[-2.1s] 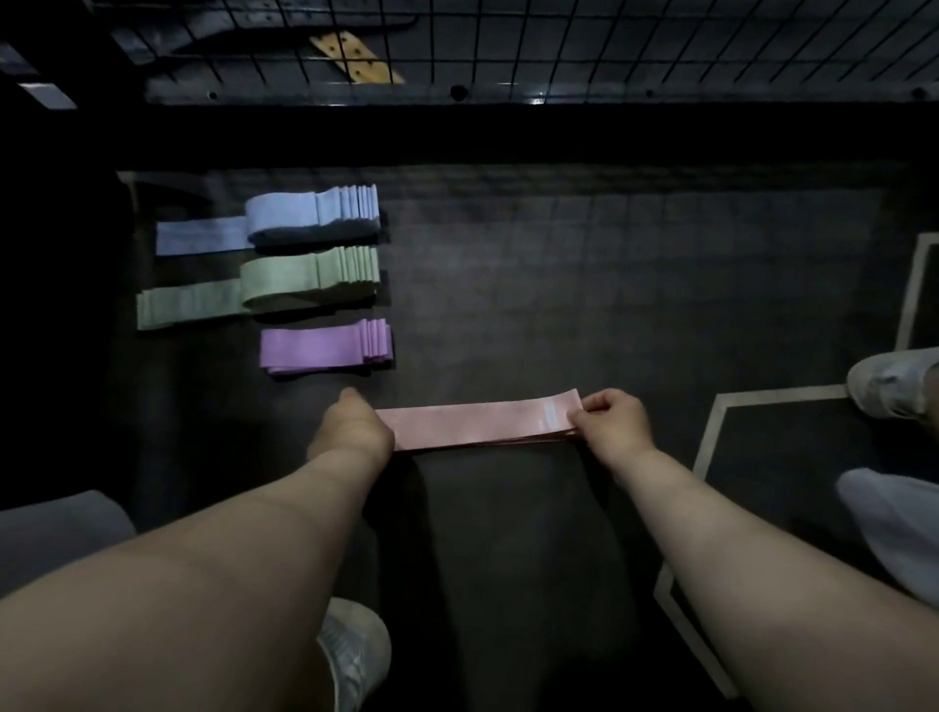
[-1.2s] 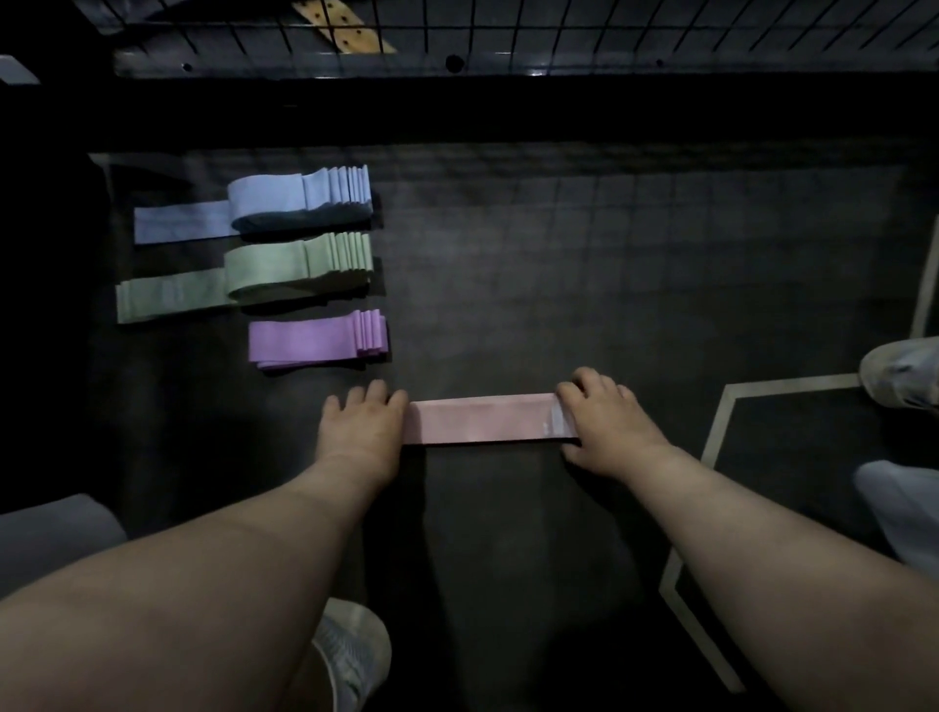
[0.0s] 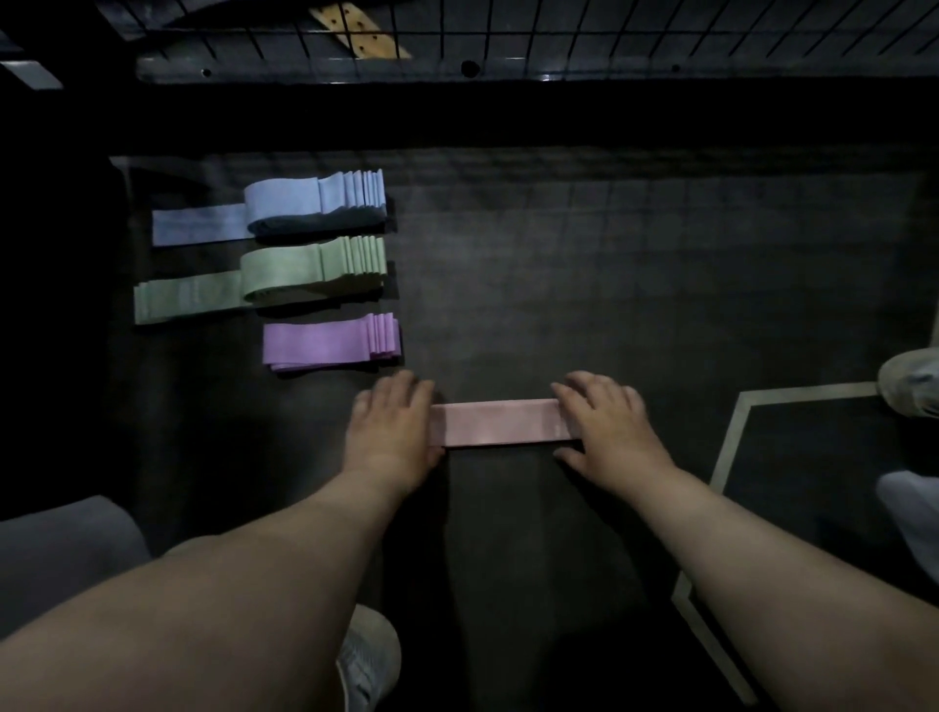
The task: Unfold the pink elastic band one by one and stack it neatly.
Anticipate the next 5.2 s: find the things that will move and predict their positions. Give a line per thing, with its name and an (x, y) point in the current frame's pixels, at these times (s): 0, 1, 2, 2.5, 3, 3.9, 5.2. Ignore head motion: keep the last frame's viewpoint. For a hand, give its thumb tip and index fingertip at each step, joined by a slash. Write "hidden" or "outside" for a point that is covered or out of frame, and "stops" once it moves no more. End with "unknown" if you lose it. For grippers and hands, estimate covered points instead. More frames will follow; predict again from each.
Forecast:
stack of pink elastic bands: (493, 423) (495, 422) (488, 422) (495, 411) (488, 386) hidden outside
left hand: (438, 434)/(427, 375) (424, 413)/(368, 385) (387, 417)/(377, 422) (412, 397)/(402, 398) (485, 404)/(444, 383) unknown
right hand: (556, 445)/(556, 378) (575, 401)/(611, 376) (579, 414)/(590, 416) (577, 394)/(583, 395) (472, 378)/(501, 377) outside (417, 621)/(440, 616)

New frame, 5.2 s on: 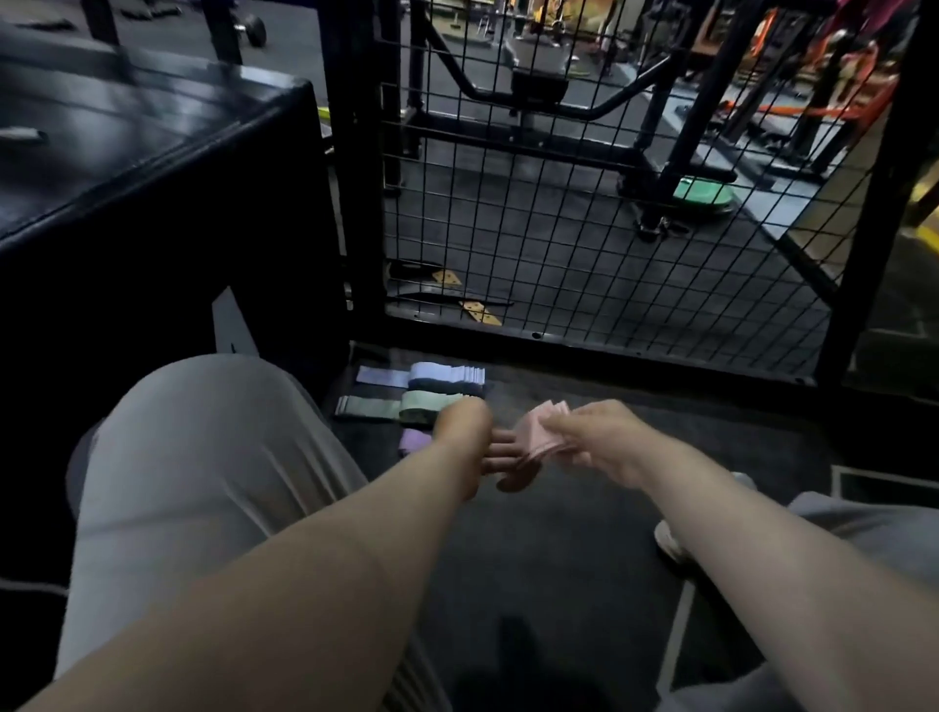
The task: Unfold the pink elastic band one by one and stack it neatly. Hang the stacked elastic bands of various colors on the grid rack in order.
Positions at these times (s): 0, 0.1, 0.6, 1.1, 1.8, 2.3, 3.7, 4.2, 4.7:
stack of pink elastic bands: (531, 443) (530, 438) (501, 426) (444, 483) (437, 491) stops
left hand: (482, 428)/(501, 430) (459, 435)/(467, 436) (479, 424)/(481, 431) (428, 477)/(416, 487) (416, 497)/(402, 468) (414, 501)/(399, 467) unknown
right hand: (542, 426)/(545, 434) (533, 409)/(539, 416) (526, 419)/(530, 429) (462, 476)/(469, 487) (460, 508)/(455, 481) (473, 523)/(469, 487) (517, 390)/(525, 373) (548, 369)/(556, 352) (461, 322)/(471, 316)

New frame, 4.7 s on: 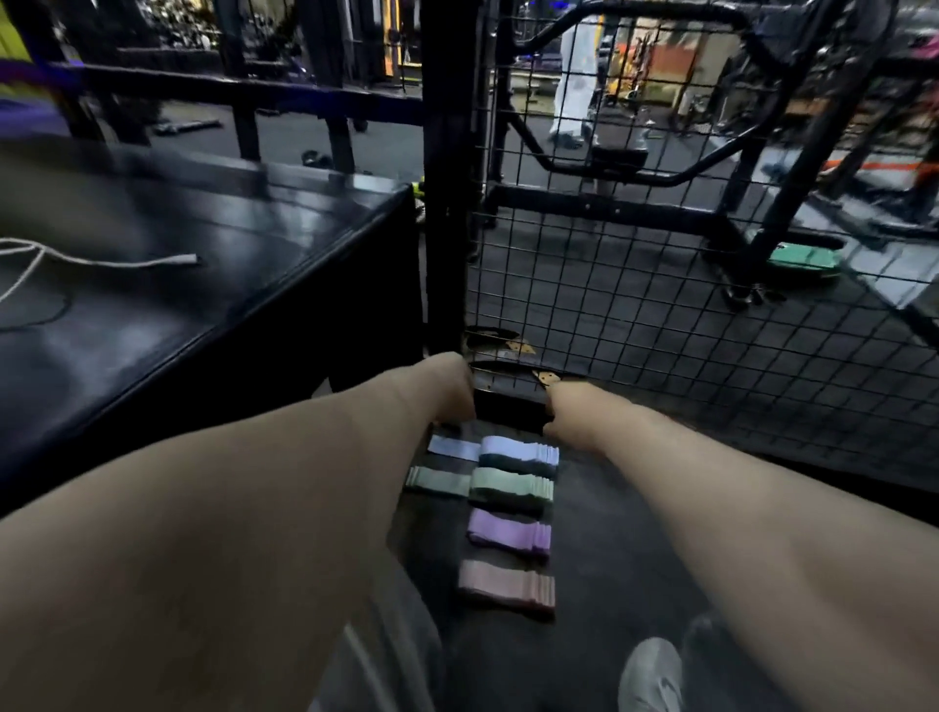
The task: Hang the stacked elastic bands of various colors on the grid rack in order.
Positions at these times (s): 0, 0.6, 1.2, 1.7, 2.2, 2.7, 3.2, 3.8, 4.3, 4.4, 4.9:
stack of green elastic bands: (490, 486) (490, 486) (490, 486) (503, 480) (512, 484) (492, 488) (494, 487) (522, 486) (530, 487) (532, 484) (522, 486)
left hand: (466, 414)/(458, 409) (473, 432)/(473, 423) (497, 496)/(495, 470) (509, 484)/(507, 466) (524, 489)/(523, 473) (442, 479)/(436, 458) (440, 478)/(433, 472) (527, 472)/(514, 469) (538, 462)/(526, 478) (530, 461)/(529, 479) (508, 475)/(514, 464)
right hand: (546, 425)/(555, 417) (528, 428)/(531, 423) (543, 489)/(549, 494) (528, 483)/(534, 471) (524, 474)/(539, 477) (527, 490)/(550, 490) (527, 490)/(553, 490) (526, 490)/(550, 489) (538, 504)/(547, 492) (535, 502)/(540, 492) (521, 484)/(538, 498)

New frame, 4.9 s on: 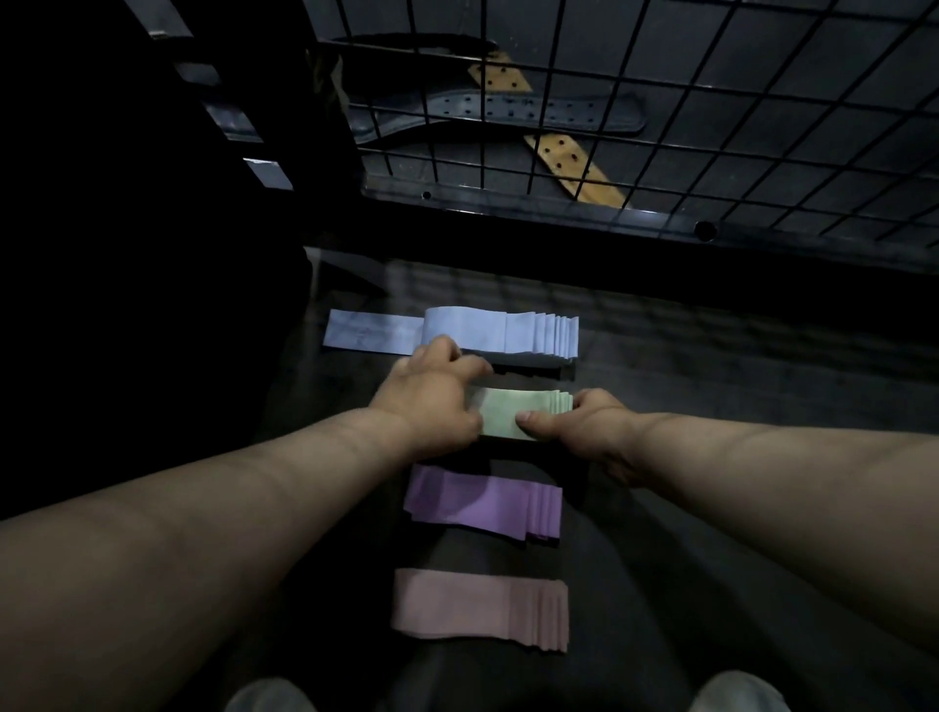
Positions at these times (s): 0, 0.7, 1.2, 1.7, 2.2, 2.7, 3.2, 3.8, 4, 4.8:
stack of green elastic bands: (506, 413) (496, 416) (490, 424) (488, 417) (495, 411) (497, 411) (496, 411) (498, 412) (496, 413) (505, 413)
left hand: (476, 405)/(489, 369) (465, 435)/(452, 393) (457, 451)/(447, 404) (441, 448)/(452, 406) (432, 448)/(445, 417) (456, 449)/(457, 412) (459, 450)/(456, 412) (456, 450)/(461, 406) (451, 444)/(461, 405) (452, 448)/(469, 412)
right hand: (504, 419)/(538, 416) (502, 427)/(538, 400) (500, 451)/(523, 412) (506, 461)/(511, 384) (518, 458)/(559, 377) (522, 466)/(548, 420) (528, 476)/(539, 451) (525, 463)/(532, 442) (538, 482)/(545, 462) (561, 482)/(563, 458)

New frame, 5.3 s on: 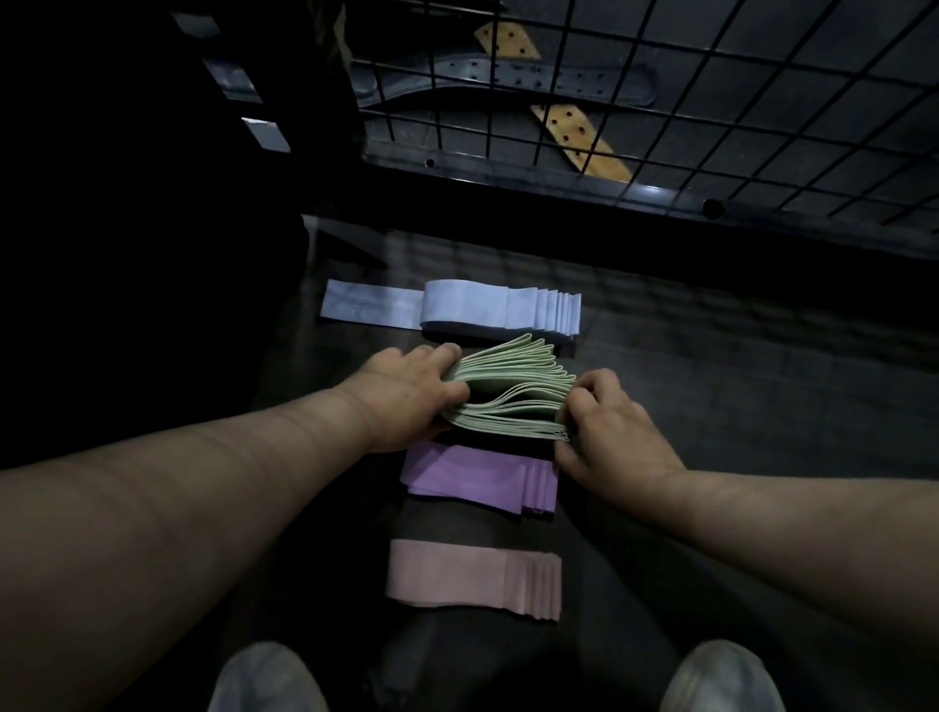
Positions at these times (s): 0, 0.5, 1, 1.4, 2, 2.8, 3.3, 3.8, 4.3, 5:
stack of green elastic bands: (508, 388) (508, 382) (504, 380) (555, 394) hidden hidden hidden hidden hidden hidden
left hand: (454, 427)/(466, 389) (461, 432)/(471, 395) (485, 451)/(494, 408) (539, 467)/(554, 364) unknown
right hand: (553, 437)/(563, 421) (547, 432)/(526, 372) (505, 437)/(504, 405) (556, 398)/(554, 372) unknown

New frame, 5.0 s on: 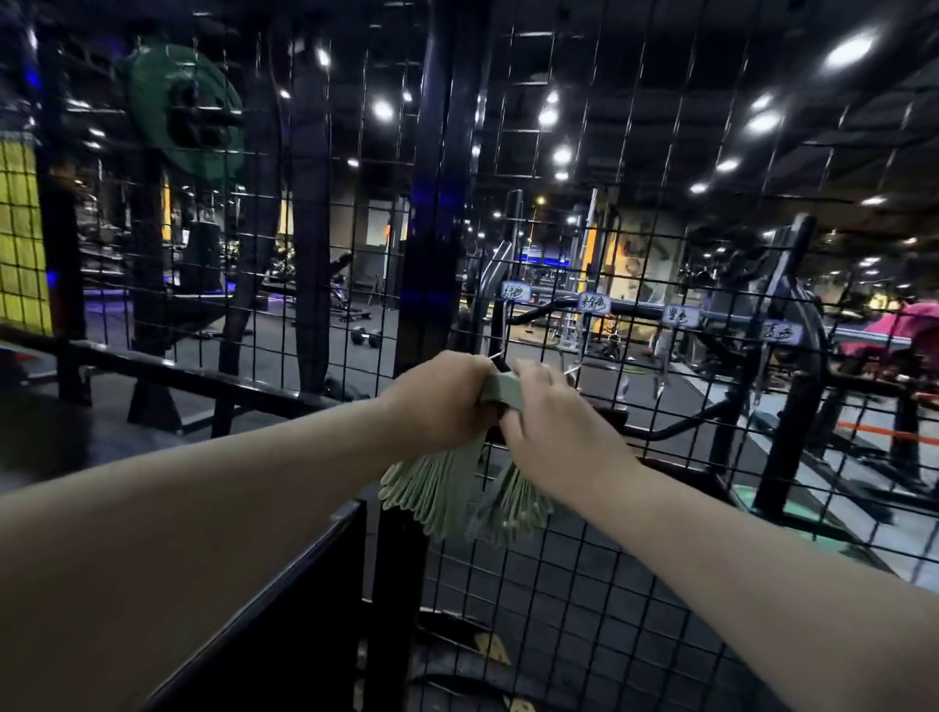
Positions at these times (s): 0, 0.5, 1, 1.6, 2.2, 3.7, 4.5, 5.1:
stack of green elastic bands: (484, 452) (467, 444) (471, 413) (474, 358) (483, 364) (484, 387) stops
left hand: (494, 400)/(493, 407) (479, 392)/(472, 376) (482, 375)/(473, 363) (475, 320)/(470, 316) (480, 325)/(473, 319) (482, 351)/(479, 349) (484, 362)/(488, 352) (472, 369)/(475, 371)
right hand: (508, 407)/(512, 369) (496, 401)/(493, 382) (495, 374)/(490, 367) (501, 323)/(499, 319) (502, 334)/(502, 328) (491, 335)/(498, 341) (486, 345)/(505, 333) (477, 364)/(515, 325)

